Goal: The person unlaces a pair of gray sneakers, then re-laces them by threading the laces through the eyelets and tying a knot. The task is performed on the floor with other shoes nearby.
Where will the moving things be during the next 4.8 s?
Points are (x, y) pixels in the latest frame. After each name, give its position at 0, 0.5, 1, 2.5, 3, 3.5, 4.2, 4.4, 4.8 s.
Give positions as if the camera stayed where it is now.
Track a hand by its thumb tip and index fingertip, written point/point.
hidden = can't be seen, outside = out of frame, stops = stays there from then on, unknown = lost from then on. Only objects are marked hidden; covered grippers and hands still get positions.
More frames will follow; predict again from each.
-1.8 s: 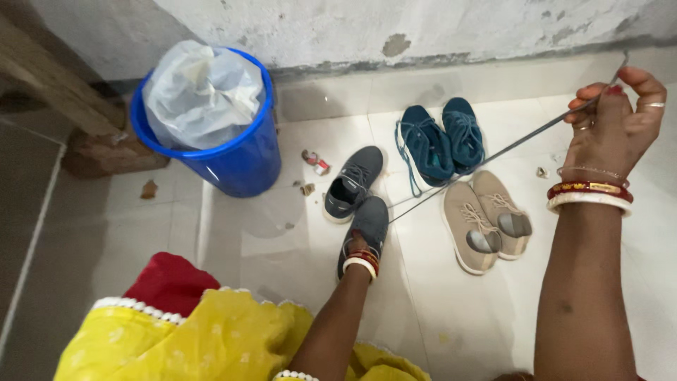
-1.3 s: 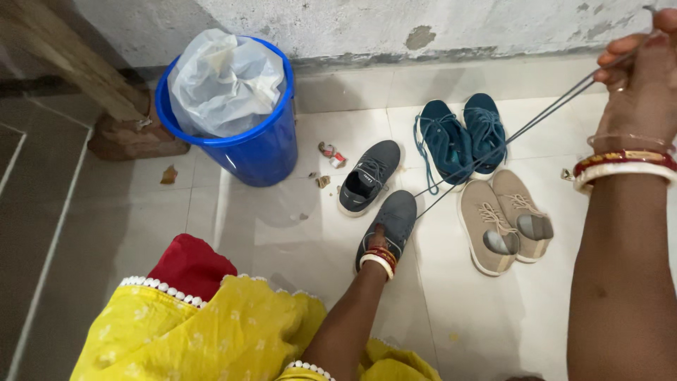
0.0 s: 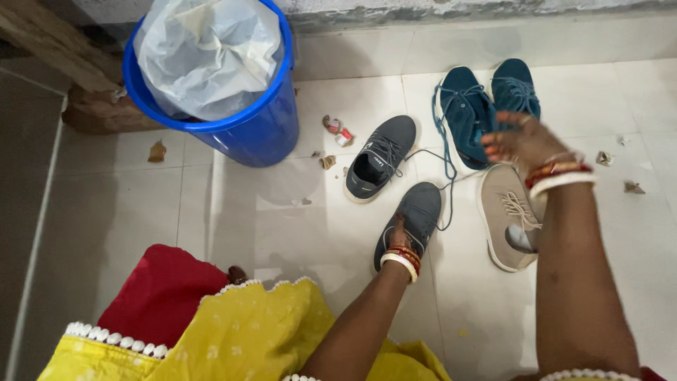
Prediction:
gray shoelace: (449, 182) (449, 182) (434, 163) (462, 220) (434, 211) (430, 190) (420, 181) (425, 191) (425, 196)
left hand: (392, 216)/(407, 238) (401, 214)/(409, 232) (402, 217)/(408, 240) (405, 213)/(406, 232) (400, 210)/(405, 227) (403, 215)/(405, 227) (389, 212)/(402, 220) (395, 213)/(404, 226) (396, 215)/(404, 228)
right hand: (496, 137)/(498, 119) (497, 114)/(502, 90) (426, 124)/(421, 111) (525, 136)/(509, 138) (449, 221)/(439, 218) (415, 185)/(420, 181) (418, 191)/(420, 188) (424, 206)/(424, 203) (417, 209)/(420, 208)

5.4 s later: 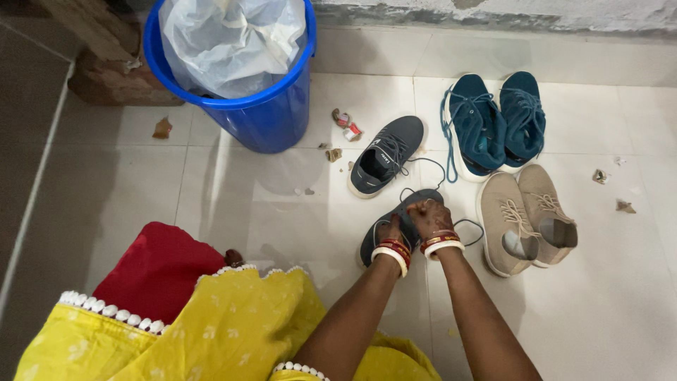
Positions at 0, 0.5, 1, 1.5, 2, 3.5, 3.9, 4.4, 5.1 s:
gray shoelace: (421, 199) (419, 200) (414, 199) (412, 198) (410, 198) (431, 183) (433, 193) stops
left hand: (394, 214)/(399, 224) (395, 213)/(396, 226) (397, 212)/(394, 228) (397, 211)/(397, 220) (397, 213)/(394, 225) (408, 218)/(396, 228) (417, 235)/(397, 231) stops
right hand: (410, 209)/(413, 212) (411, 214)/(411, 207) (409, 211)/(410, 203) (408, 211)/(406, 205) (403, 210)/(399, 206) (521, 154)/(515, 143) (439, 217)/(432, 218) (432, 225)/(426, 216) (431, 226)/(427, 219)

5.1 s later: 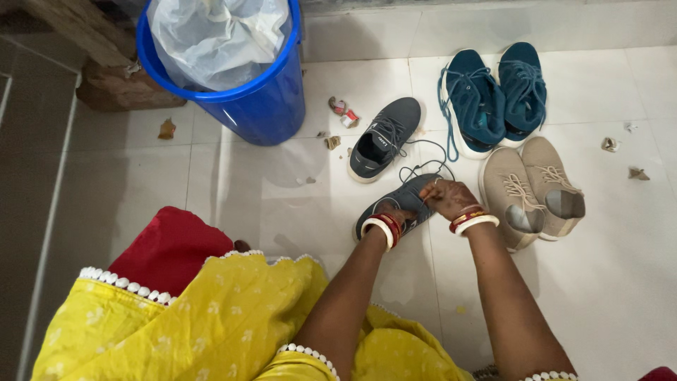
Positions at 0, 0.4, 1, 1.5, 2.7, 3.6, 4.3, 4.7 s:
gray shoelace: (427, 169) (428, 161) (425, 159) (441, 165) (449, 175) (464, 173) (433, 177) (432, 177)
left hand: (415, 216)/(391, 209) (411, 215)/(392, 207) (409, 212)/(401, 206) (405, 199)/(393, 204) (423, 168)/(436, 187) (406, 196)/(392, 198) (417, 209)/(400, 208) (418, 208)/(398, 203)
right hand: (427, 202)/(423, 195) (443, 175)/(437, 172) (419, 168)/(418, 177) (536, 90)/(525, 100) (455, 197)/(453, 196) (546, 98)/(543, 94) (438, 194)/(440, 192) (436, 197)/(439, 193)

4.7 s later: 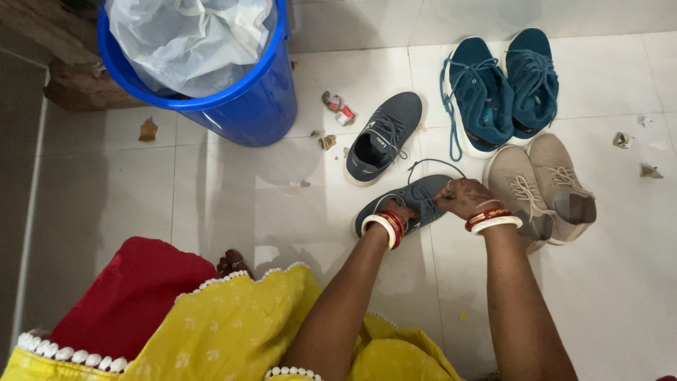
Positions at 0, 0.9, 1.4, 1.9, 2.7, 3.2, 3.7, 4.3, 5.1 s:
gray sneaker: (408, 205) (412, 184) (410, 181) (409, 185) (412, 191) (413, 190) (412, 189) (410, 190) (406, 186)
left hand: (418, 212)/(397, 205) (422, 192)/(398, 189) (423, 189)/(397, 187) (425, 190)/(397, 187) (430, 206)/(406, 188) (429, 202)/(408, 191) (429, 202)/(406, 189) (428, 203)/(406, 191) (417, 185)/(394, 187)
right hand: (438, 204)/(441, 199) (438, 183)/(441, 182) (440, 179)/(435, 176) (438, 180)/(435, 170) (437, 188)/(436, 180) (436, 190)/(436, 187) (436, 189)/(435, 189) (432, 190)/(434, 190) (428, 193)/(435, 191)

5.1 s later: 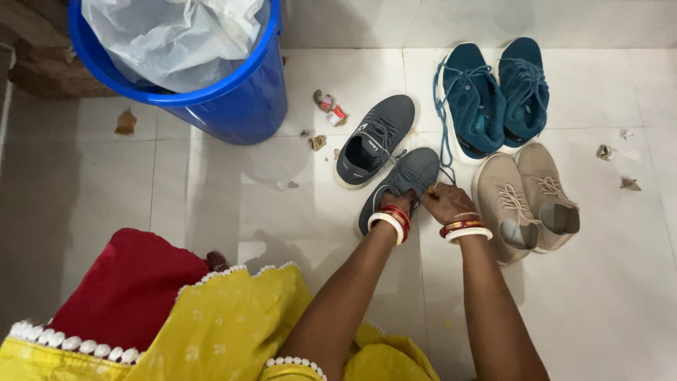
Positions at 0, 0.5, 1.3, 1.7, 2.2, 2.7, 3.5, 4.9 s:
gray sneaker: (402, 188) (399, 185) (406, 188) (410, 191) (409, 193) (407, 194) (404, 201) (402, 205)
gray shoelace: (425, 182) (471, 176) (433, 186) (429, 180) (425, 179) (419, 179) (414, 181) (411, 184)
left hand: (414, 188)/(390, 189) (411, 186)/(388, 191) (389, 180)/(401, 191) (403, 183)/(409, 195) (403, 185)/(407, 194) (393, 183)/(399, 195) (401, 188)/(403, 201) (403, 192)/(400, 201)
right hand: (425, 197)/(432, 194) (669, 172)/(650, 175) (442, 170)/(439, 162) (427, 183)/(425, 179) (422, 182)/(419, 177) (416, 183)/(418, 177) (416, 182)/(412, 183) (410, 189)/(411, 182)

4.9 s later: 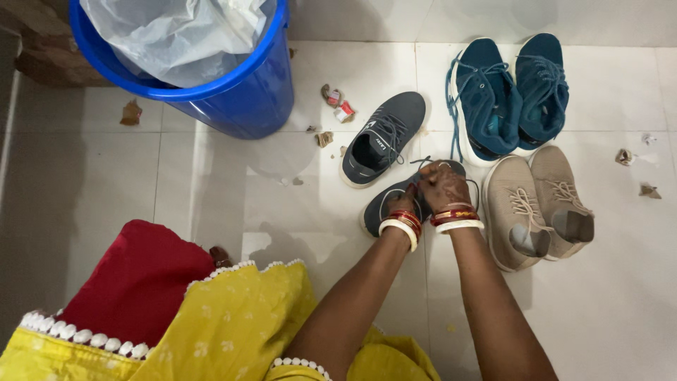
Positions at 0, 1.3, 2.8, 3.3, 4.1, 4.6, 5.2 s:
gray sneaker: (411, 197) (419, 199) (419, 184) stops
gray shoelace: (422, 177) (444, 157) (484, 177) (444, 183) stops
left hand: (412, 184)/(409, 193) (415, 190)/(401, 200) (419, 176)/(414, 181) (417, 173)/(407, 181) (415, 173)/(411, 186) (426, 200)/(405, 186) (426, 198)/(405, 186)
right hand: (421, 181)/(423, 174) (520, 109)/(519, 110) (635, 140)/(619, 137) (450, 187)/(449, 180) (449, 182)/(452, 177) (446, 189)/(442, 187) (442, 196)/(444, 179)

